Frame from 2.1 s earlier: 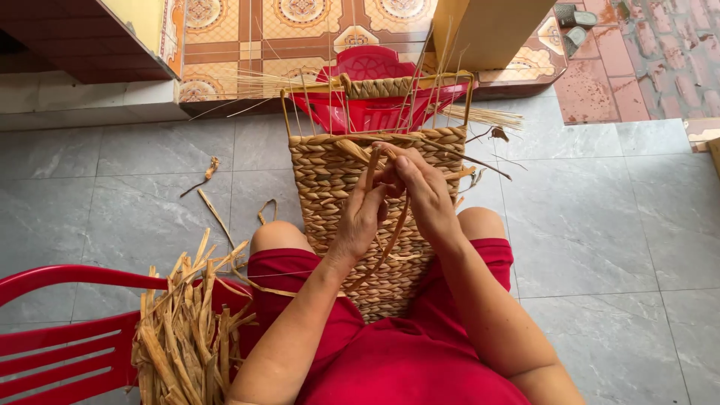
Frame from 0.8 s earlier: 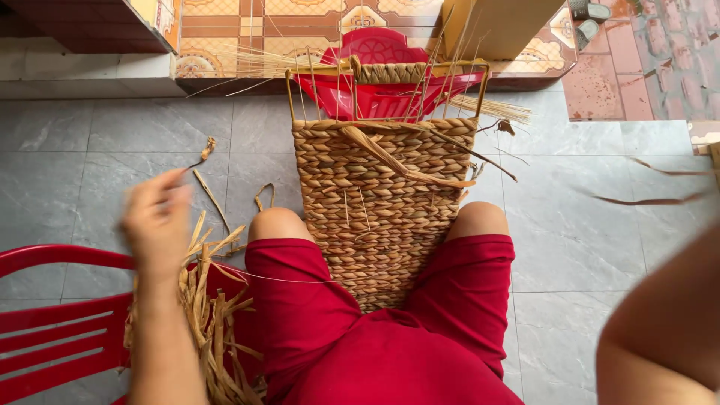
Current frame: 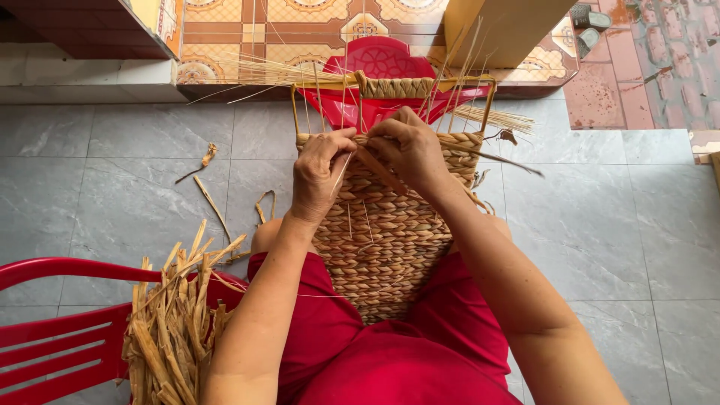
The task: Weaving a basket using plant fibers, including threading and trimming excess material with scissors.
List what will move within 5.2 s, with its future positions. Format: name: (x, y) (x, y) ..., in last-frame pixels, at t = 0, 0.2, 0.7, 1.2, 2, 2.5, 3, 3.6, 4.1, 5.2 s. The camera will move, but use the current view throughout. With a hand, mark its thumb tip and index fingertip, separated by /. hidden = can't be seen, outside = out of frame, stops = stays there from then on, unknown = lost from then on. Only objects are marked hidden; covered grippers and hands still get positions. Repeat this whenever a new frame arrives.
long dried fiber strand: (433, 172) (446, 168) (444, 171) (461, 183) (415, 83) (443, 145) (420, 140) (447, 144) (430, 127) (429, 133)
left hand: (354, 149)/(351, 145) (355, 154)/(353, 152) (358, 129)/(353, 125) (366, 128)/(357, 130) (356, 142)/(351, 137) (368, 128)/(369, 130) (361, 133)/(356, 120) (377, 127)/(373, 122) (387, 137)/(384, 130) (382, 148)/(388, 134)
right hand: (372, 142)/(373, 134) (365, 144)/(366, 132) (375, 172)/(385, 166) (382, 148)/(380, 137) (346, 104)/(352, 105) (391, 152)/(388, 146) (426, 148)/(441, 148) (392, 169)/(407, 151) (423, 130)/(421, 117) (437, 126)/(420, 124)

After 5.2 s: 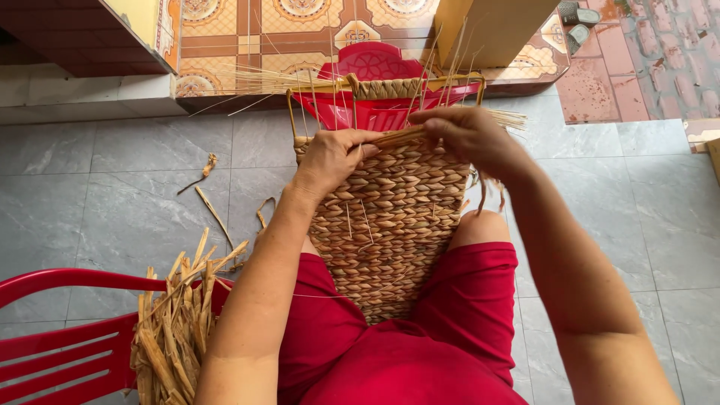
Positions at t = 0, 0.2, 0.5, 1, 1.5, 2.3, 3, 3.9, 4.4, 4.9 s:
woven basket panel on yellow metal frame: (384, 200) (384, 197) (383, 198) (386, 198) (385, 196) (383, 195) (381, 196) (386, 187) (391, 180) (389, 190)
long dried fiber strand: (422, 132) (430, 120) (415, 108) (432, 91) (427, 119) (441, 117) (447, 139) (429, 157) (390, 136) (405, 132)
left hand: (376, 149)/(381, 134) (378, 141)/(378, 132) (378, 148)/(376, 141) (365, 163)/(373, 152) (366, 164)/(372, 155) (373, 155)/(373, 147) (367, 181)/(366, 173) (367, 185)/(370, 176) (367, 174)/(367, 165) (367, 170)/(361, 165)
right hand: (429, 124)/(412, 123) (445, 119)/(429, 106) (432, 98)/(426, 94) (382, 156)/(379, 136) (389, 165)/(382, 138) (446, 104)/(435, 106) (500, 130)/(486, 130) (391, 153)/(381, 156) (394, 122)/(386, 132) (427, 132)/(407, 133)

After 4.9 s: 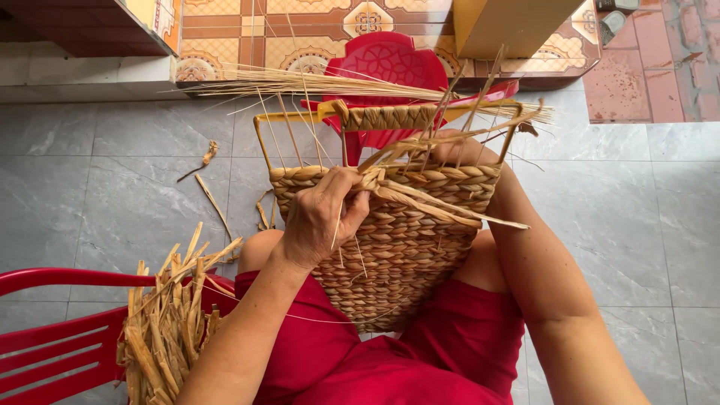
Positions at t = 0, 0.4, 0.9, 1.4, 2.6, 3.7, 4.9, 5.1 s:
woven basket panel on yellow metal frame: (385, 211) (379, 217) (379, 210) (385, 217) (373, 217) (373, 228) (362, 232) (364, 227)
long dried fiber strand: (407, 147) (414, 143) (430, 129) (480, 144) (444, 148) (375, 128) (440, 189) (431, 178)
left hand: (363, 188)/(357, 184) (364, 184)/(354, 168) (318, 180)/(308, 174) (347, 187)/(345, 178) (413, 141)/(421, 137) (340, 169)/(352, 165) (366, 189)/(375, 172) (368, 190)/(372, 174)
right hand: (431, 148)/(410, 145) (443, 132)/(432, 136) (485, 127)/(481, 138) (546, 133)/(535, 136) (459, 143)/(448, 147) (505, 159)/(496, 155) (432, 201)/(428, 185) (413, 213)/(411, 212)

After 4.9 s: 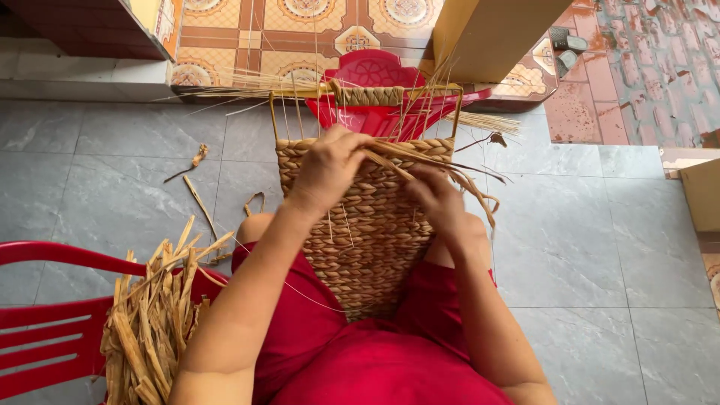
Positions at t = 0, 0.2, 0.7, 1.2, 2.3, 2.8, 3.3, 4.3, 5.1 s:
long dried fiber strand: (433, 160) (425, 155) (424, 155) (439, 154) (423, 149) (450, 108) (450, 118) (451, 148) (438, 164)
left hand: (369, 160)/(378, 144) (369, 165)/(374, 150) (371, 144)/(370, 139) (384, 127)/(380, 132) (384, 138)/(388, 136) (390, 134)/(385, 131) (397, 138)/(394, 134) (406, 137)/(401, 129) (407, 132)/(408, 131)
right hand: (424, 179)/(420, 167) (408, 188)/(406, 189) (400, 129)/(403, 120) (388, 152)/(391, 144) (419, 161)/(426, 151) (417, 149)/(415, 135) (433, 145)/(433, 140) (417, 176)/(427, 173) (432, 126)/(429, 122)

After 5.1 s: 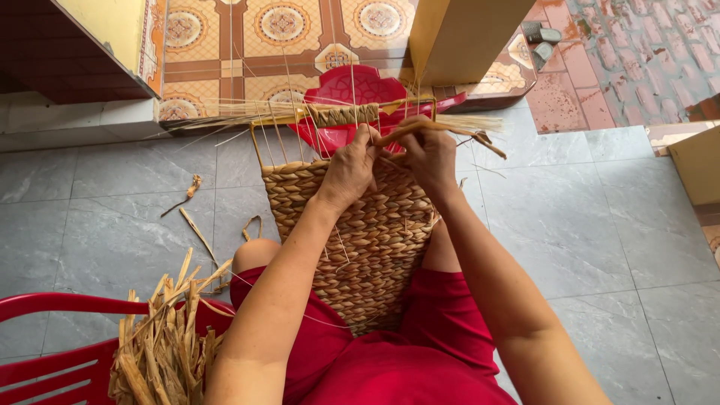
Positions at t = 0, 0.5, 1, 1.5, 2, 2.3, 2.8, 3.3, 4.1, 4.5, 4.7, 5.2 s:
long dried fiber strand: (414, 172) (417, 178) (417, 181) (433, 154) (435, 112) (437, 127) (415, 184) (413, 176) (434, 151) (436, 146) (440, 145) (449, 143)
left hand: (380, 145)/(380, 143) (398, 146)/(399, 141) (396, 150)/(388, 132) (400, 157)/(407, 149) (394, 141)/(389, 139) (392, 141)/(394, 136) (407, 141)/(410, 139) (403, 153)/(404, 127) (408, 137)/(407, 138) (416, 132)/(420, 134) (401, 135)/(400, 127) (412, 131)/(411, 127)
right hand: (403, 136)/(400, 132) (424, 151)/(434, 144) (411, 163)/(432, 157) (433, 148)/(431, 148) (420, 148)/(418, 142) (420, 141)/(417, 136) (427, 155)/(442, 142) (424, 180)/(431, 176) (420, 152)/(422, 141) (435, 145)/(443, 144) (438, 145)/(445, 144) (431, 168)/(438, 137)

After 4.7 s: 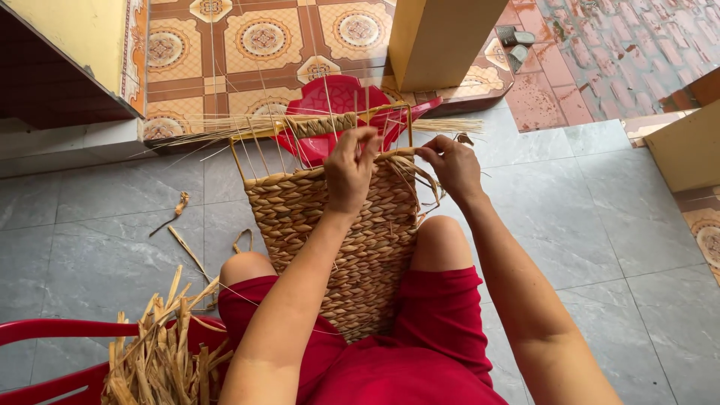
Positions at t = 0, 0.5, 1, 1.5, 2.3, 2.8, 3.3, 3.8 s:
long dried fiber strand: (423, 152) (431, 149) (432, 124) (422, 168) (420, 196) (390, 91) (424, 166) (429, 178)
left hand: (384, 143)/(382, 136) (395, 140)/(393, 135) (409, 145)/(400, 147) (400, 140)/(396, 145) (398, 143)/(392, 155) (355, 115)/(362, 106) (358, 123)/(369, 116) (417, 145)/(418, 134)
right hand: (421, 152)/(428, 150) (415, 174)/(420, 144) (441, 142)/(441, 138) (411, 135)/(411, 134) (413, 145)/(403, 141) (419, 139)/(409, 139) (450, 126)/(445, 129) (520, 94)/(501, 100)

